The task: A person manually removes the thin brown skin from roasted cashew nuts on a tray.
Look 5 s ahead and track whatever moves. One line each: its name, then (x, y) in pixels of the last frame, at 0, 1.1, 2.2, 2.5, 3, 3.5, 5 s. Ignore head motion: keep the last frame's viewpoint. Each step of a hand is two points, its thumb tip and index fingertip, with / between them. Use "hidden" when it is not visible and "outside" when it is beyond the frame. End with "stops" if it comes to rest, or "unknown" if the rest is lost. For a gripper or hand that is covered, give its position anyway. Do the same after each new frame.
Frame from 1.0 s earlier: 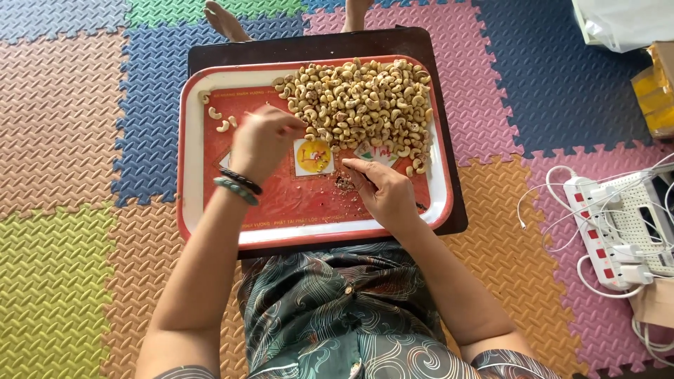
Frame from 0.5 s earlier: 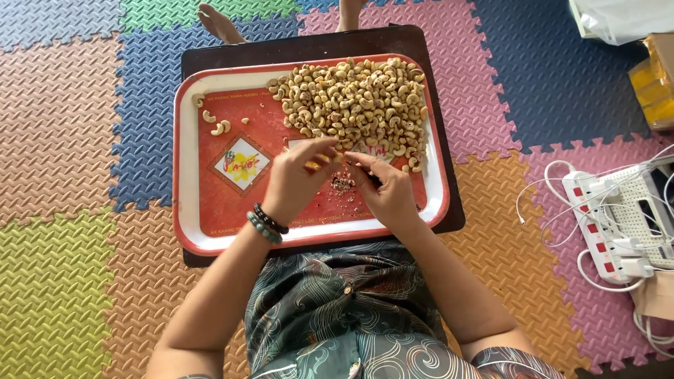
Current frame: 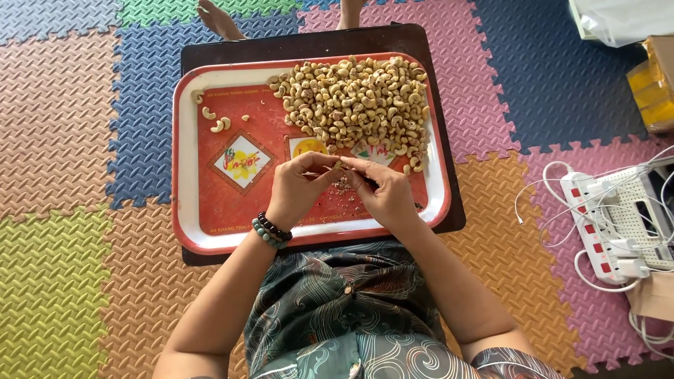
left hand: (341, 174)/(336, 160) (341, 179)/(331, 166) (336, 168)/(337, 156) (330, 163)/(336, 151) (333, 169)/(337, 151) (334, 172)/(337, 154) (328, 162)/(334, 160)

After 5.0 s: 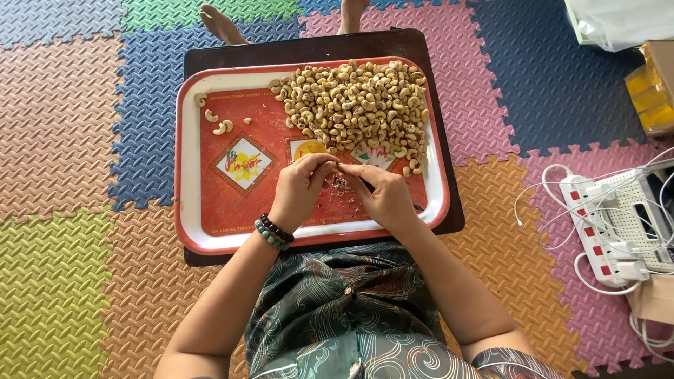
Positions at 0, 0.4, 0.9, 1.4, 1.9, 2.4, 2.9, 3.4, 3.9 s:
left hand: (330, 163)/(335, 160) (330, 164)/(338, 160) (327, 162)/(335, 156) (341, 174)/(343, 152) (336, 170)/(341, 163) (338, 174)/(339, 156) (339, 171)/(339, 162) (342, 173)/(342, 153) (335, 166)/(341, 161)

